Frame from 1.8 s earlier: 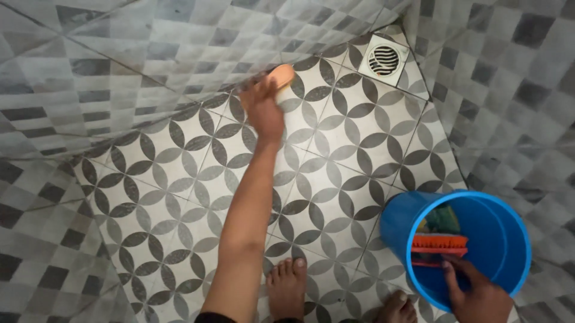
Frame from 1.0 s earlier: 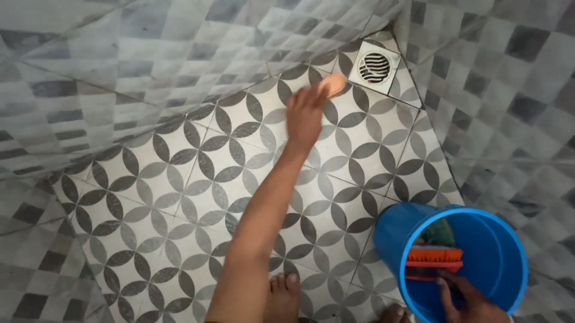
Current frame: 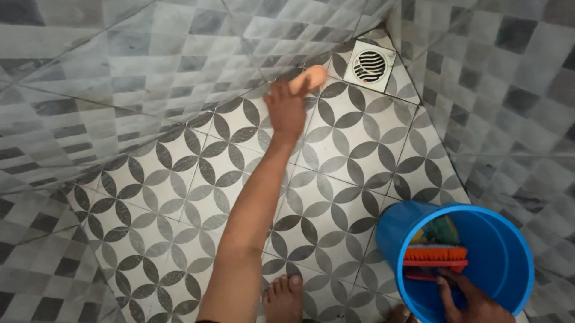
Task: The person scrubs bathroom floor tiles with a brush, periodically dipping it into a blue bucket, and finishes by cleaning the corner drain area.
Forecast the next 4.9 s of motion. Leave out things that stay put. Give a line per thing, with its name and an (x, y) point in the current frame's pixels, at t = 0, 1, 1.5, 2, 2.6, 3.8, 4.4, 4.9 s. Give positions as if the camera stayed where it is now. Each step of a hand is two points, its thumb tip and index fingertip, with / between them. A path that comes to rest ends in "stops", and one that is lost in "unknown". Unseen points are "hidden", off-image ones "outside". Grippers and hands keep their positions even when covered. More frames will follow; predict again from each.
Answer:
peach oval scrub brush: (303, 83) (284, 121) (228, 128) (273, 137) (285, 142) (221, 138) (274, 108) (175, 148)
left hand: (295, 96)/(306, 75) (279, 141)/(275, 127) (244, 142)/(229, 123) (281, 152)/(279, 132) (296, 159)/(289, 136) (235, 150)/(222, 130) (286, 122)/(272, 98) (186, 164)/(183, 142)

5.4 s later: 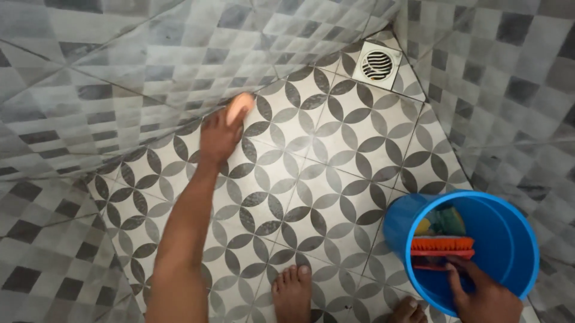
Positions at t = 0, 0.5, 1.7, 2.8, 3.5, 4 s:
peach oval scrub brush: (236, 110) (319, 75) (317, 129) (310, 131) (320, 158) (258, 148)
left hand: (240, 131)/(244, 108) (317, 92)/(327, 70) (323, 147)/(322, 122) (317, 145)/(317, 127) (325, 174)/(326, 152) (270, 160)/(262, 141)

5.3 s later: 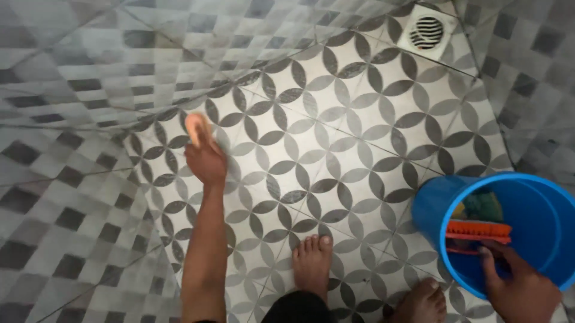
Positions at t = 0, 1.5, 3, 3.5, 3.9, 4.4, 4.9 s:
peach oval scrub brush: (199, 132) (222, 121) (294, 79) (349, 129) (331, 56) (399, 105) (380, 66)
blue plastic bucket: (501, 235) (499, 239) (500, 243) (499, 245) (494, 246) (501, 247) (501, 232)
left hand: (249, 147)/(240, 139) (238, 131)/(222, 114) (304, 94)/(299, 70) (350, 149)/(361, 127) (339, 73)/(333, 52) (396, 120)/(400, 105) (384, 85)/(388, 56)
right hand: (485, 249)/(492, 247) (486, 258)/(491, 252) (480, 261)/(484, 260) (479, 261)/(486, 256) (479, 259)/(486, 254) (486, 261)/(493, 254) (477, 259)/(479, 249)

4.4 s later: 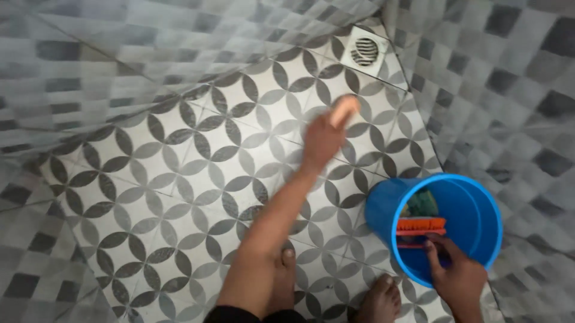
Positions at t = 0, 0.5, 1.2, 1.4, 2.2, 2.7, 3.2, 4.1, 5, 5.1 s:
peach oval scrub brush: (341, 113) (321, 79) (326, 128) (321, 96) (343, 114) (328, 68) (378, 45) (385, 77) (373, 80) (354, 46)
blue plastic bucket: (438, 230) (436, 216) (432, 160) (434, 161) (441, 161) (456, 166) (448, 175) stops
left hand: (341, 127)/(343, 114) (327, 96)/(327, 70) (314, 144)/(339, 123) (310, 116)/(332, 93) (332, 132)/(353, 110) (321, 90)/(336, 64) (365, 59)/(383, 37) (378, 97)/(391, 72) (373, 91)/(378, 79) (357, 63)/(358, 46)
right hand: (429, 244)/(434, 236) (422, 243)/(422, 234) (403, 210)/(410, 173) (414, 195)/(418, 172) (432, 187)/(429, 173) (418, 232)/(420, 202) (421, 222)/(422, 214) (425, 228)/(427, 202) (424, 227)/(429, 203) (420, 227)/(427, 204)

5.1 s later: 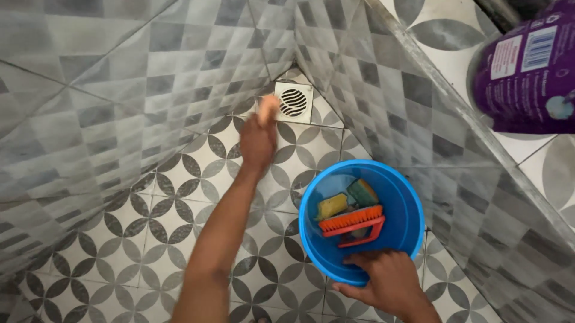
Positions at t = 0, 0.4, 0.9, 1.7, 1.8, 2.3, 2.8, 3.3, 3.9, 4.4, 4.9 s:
peach oval scrub brush: (267, 111) (306, 118) (305, 120) (296, 98) (301, 95) (303, 140) (309, 94) (312, 142) (309, 99) (305, 102) (315, 142)
blue plastic bucket: (362, 223) (363, 223) (362, 223) (363, 224) (363, 223) (366, 223) (364, 220) (363, 226) (371, 243) (369, 251) (385, 271)
left hand: (274, 125)/(271, 110) (312, 133)/(310, 108) (307, 134)/(312, 112) (301, 109)/(302, 87) (309, 113)/(307, 90) (308, 158)/(310, 132) (314, 111)/(314, 86) (319, 162)/(320, 134) (318, 116)/(312, 92) (315, 116)/(308, 89) (321, 158)/(320, 132)
right hand: (337, 289)/(347, 260) (339, 290)/(345, 259) (339, 290)/(346, 261) (342, 289)/(346, 262) (341, 288)/(348, 261) (342, 291)/(348, 262) (342, 285)/(347, 259) (343, 291)/(350, 265) (359, 310)/(357, 281) (367, 318)/(357, 290) (381, 317)/(382, 316)

